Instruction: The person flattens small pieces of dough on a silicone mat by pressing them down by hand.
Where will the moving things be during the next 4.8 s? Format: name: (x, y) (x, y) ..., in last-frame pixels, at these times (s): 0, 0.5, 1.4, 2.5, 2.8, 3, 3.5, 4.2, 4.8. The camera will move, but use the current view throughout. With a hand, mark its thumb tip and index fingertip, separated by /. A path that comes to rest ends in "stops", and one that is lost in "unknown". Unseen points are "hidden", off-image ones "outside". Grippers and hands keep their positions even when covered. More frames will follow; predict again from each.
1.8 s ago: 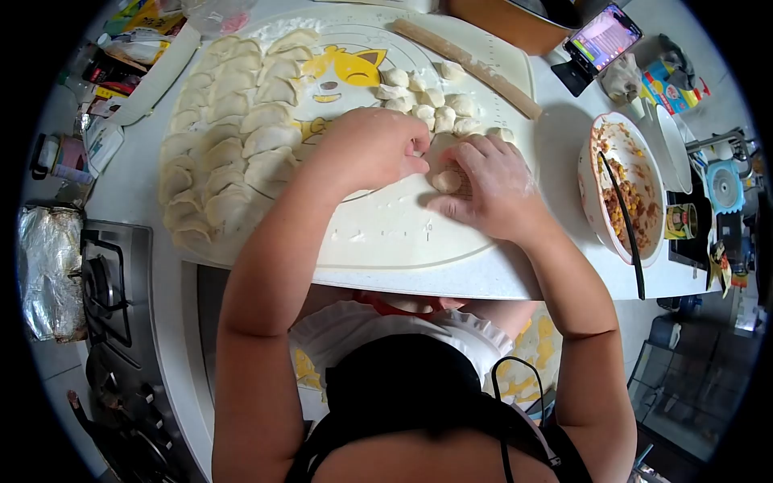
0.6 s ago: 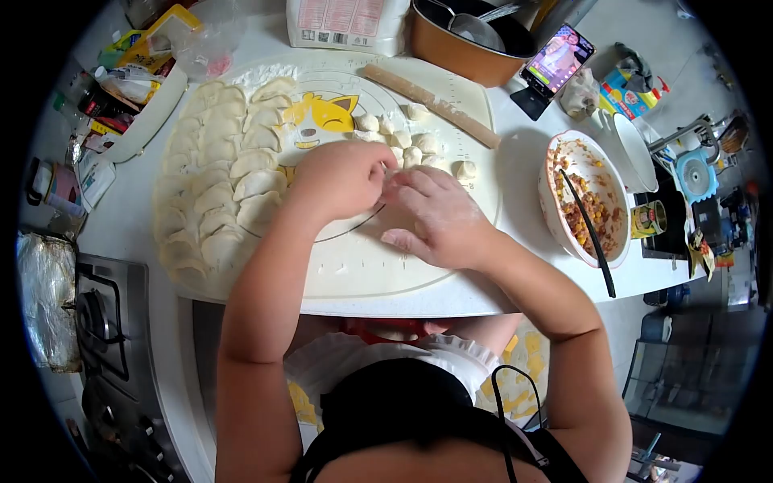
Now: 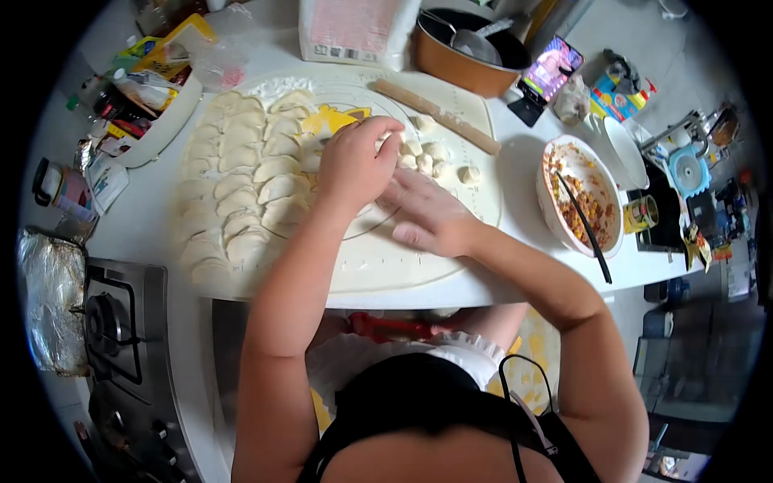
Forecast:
left hand: (394, 134)/(397, 123) (416, 144)/(405, 104) (413, 169)/(404, 152) (401, 127)/(395, 119) (391, 127)/(383, 113) (392, 126)/(384, 114) (384, 120)/(378, 114) (399, 184)/(389, 170) (401, 181)/(392, 171)
right hand: (394, 232)/(380, 178) (413, 123)/(388, 120) (443, 110)/(419, 105) (540, 84)/(541, 60) (565, 78)/(578, 58) (579, 70)/(592, 49) (574, 58)/(589, 36) (465, 214)/(455, 189) (625, 231)/(626, 218)

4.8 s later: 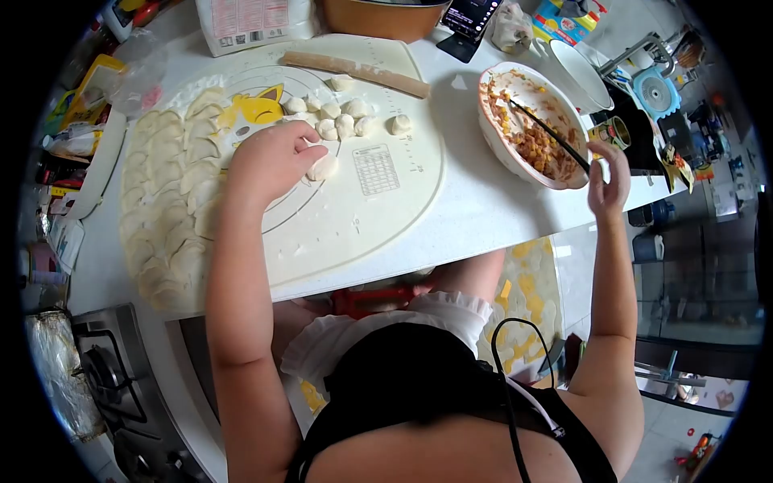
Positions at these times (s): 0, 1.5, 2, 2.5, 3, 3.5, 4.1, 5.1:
small dough piece: (321, 167) hidden (321, 185) (257, 124) stops
small dough piece: (295, 106) (295, 106) (295, 106) (295, 106) (302, 91) (325, 196) (320, 193) (326, 186)
left hand: (319, 150)/(309, 142) (276, 227)/(267, 215) (280, 235)/(278, 228) stops
right hand: (594, 154)/(592, 140) (315, 212)/(301, 162) (314, 177)/(301, 164) (286, 76)/(272, 73) (302, 88)/(297, 73) (334, 204)/(313, 194) (319, 206)/(307, 179) (324, 194)/(324, 165)

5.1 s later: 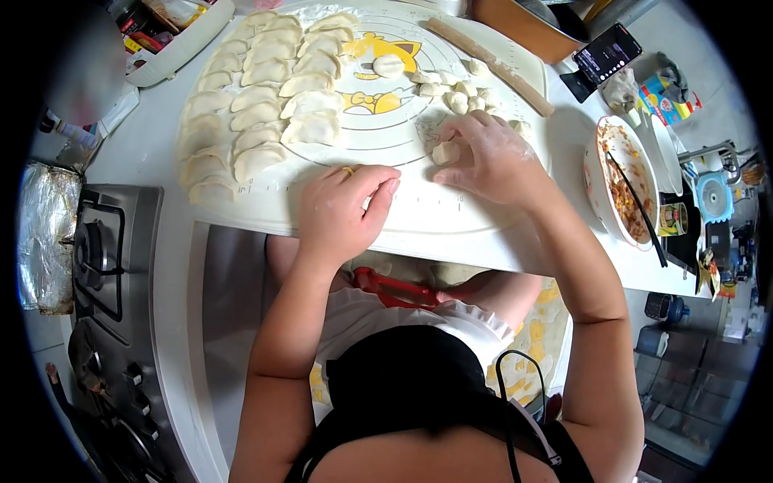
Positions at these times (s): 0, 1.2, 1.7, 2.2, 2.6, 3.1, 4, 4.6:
small dough piece: (446, 152) (443, 167) (450, 172) (460, 172) hidden hidden (444, 183) (371, 83)
right hand: (442, 158)/(452, 131) (446, 174)/(447, 148) (447, 179)/(449, 159) (453, 184)/(452, 150) (401, 200)/(387, 128) (403, 197)/(388, 123) (445, 188)/(438, 167) (406, 68)/(389, 57)

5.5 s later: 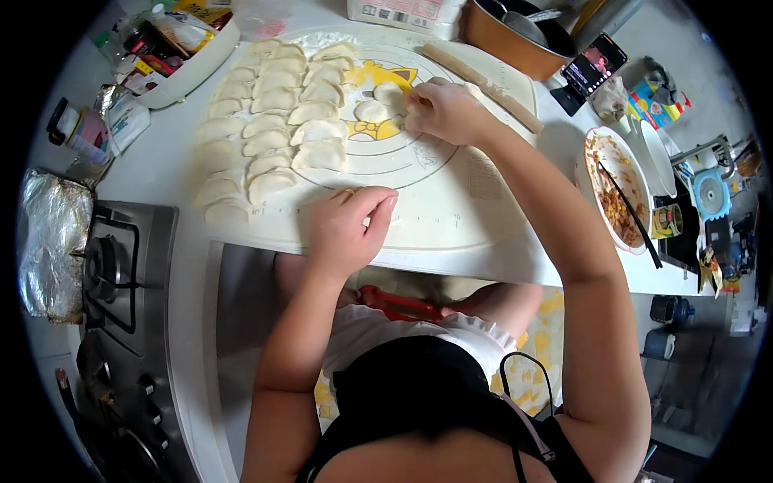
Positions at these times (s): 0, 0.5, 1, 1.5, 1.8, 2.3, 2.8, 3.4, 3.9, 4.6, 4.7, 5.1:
small dough piece: (417, 106) (425, 123) (431, 149) (438, 180) (441, 180) (442, 180) (450, 173) (457, 174) (457, 179) stops
right hand: (411, 118)/(412, 97) (442, 127)/(424, 118) (438, 176)/(420, 167) (443, 198)/(432, 160) (431, 201)/(440, 162) (429, 199)/(435, 169) (440, 183)/(445, 159) (444, 193)/(450, 167) (447, 191)/(445, 169) (450, 193)/(441, 168) (449, 192)/(442, 169) (403, 209)/(390, 153)

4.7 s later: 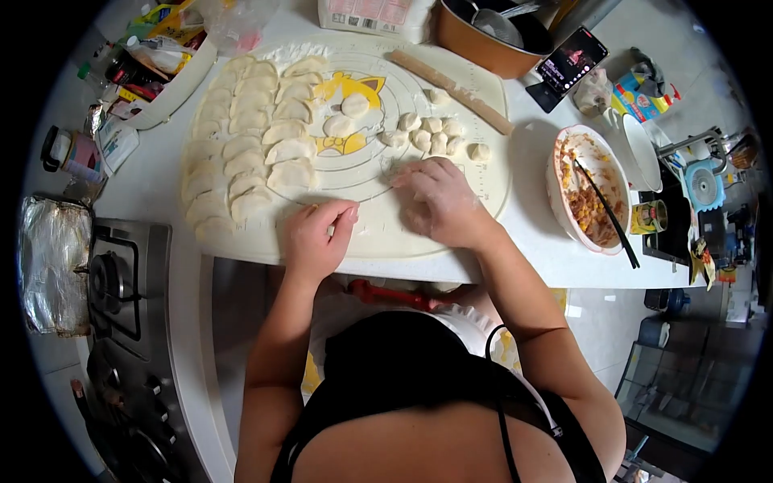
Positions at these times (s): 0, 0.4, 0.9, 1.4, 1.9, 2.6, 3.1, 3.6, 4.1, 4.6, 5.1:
small dough piece: (421, 194) (420, 194) (419, 194) (398, 135) (382, 99) stops
small dough piece: (394, 139) (394, 139) hidden hidden hidden (395, 176) (399, 167) (400, 178) (401, 174) (404, 177) (408, 180)
right hand: (410, 203)/(401, 182) (368, 221)/(355, 168) (392, 158)/(376, 144) (398, 141)/(392, 128) (397, 155)/(382, 143) (398, 180)/(384, 160) (393, 178)/(395, 157) (392, 187)/(391, 164) (392, 184)/(398, 162) (405, 178)/(405, 162) (400, 187)/(399, 169)

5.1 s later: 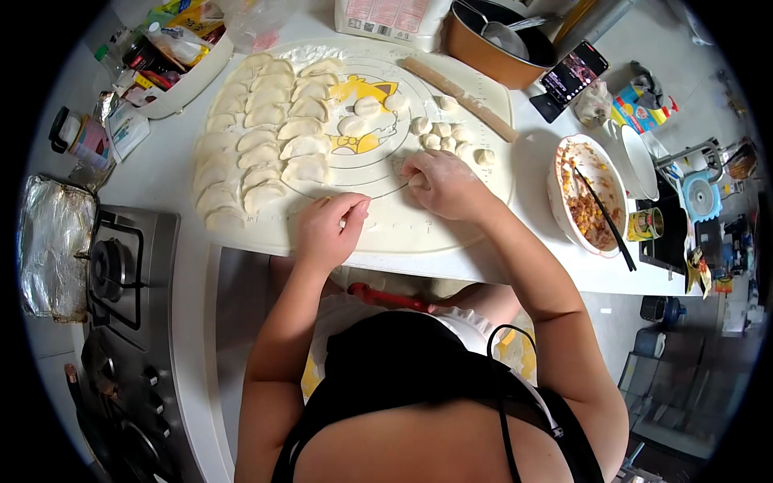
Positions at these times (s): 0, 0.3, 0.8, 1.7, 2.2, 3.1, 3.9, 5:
small dough piece: (418, 180) (421, 186) (422, 188) (424, 191) (407, 161) (380, 116) stops
small dough piece: (447, 104) (447, 104) (447, 104) (447, 104) (447, 104) hidden (398, 150) (418, 189)
right hand: (410, 186)/(410, 169) (411, 192)/(413, 173) (413, 188)/(419, 169) (399, 202)/(398, 166) (379, 219)/(361, 167) (391, 93)/(390, 83) (403, 156)/(393, 142) (416, 199)/(417, 175)

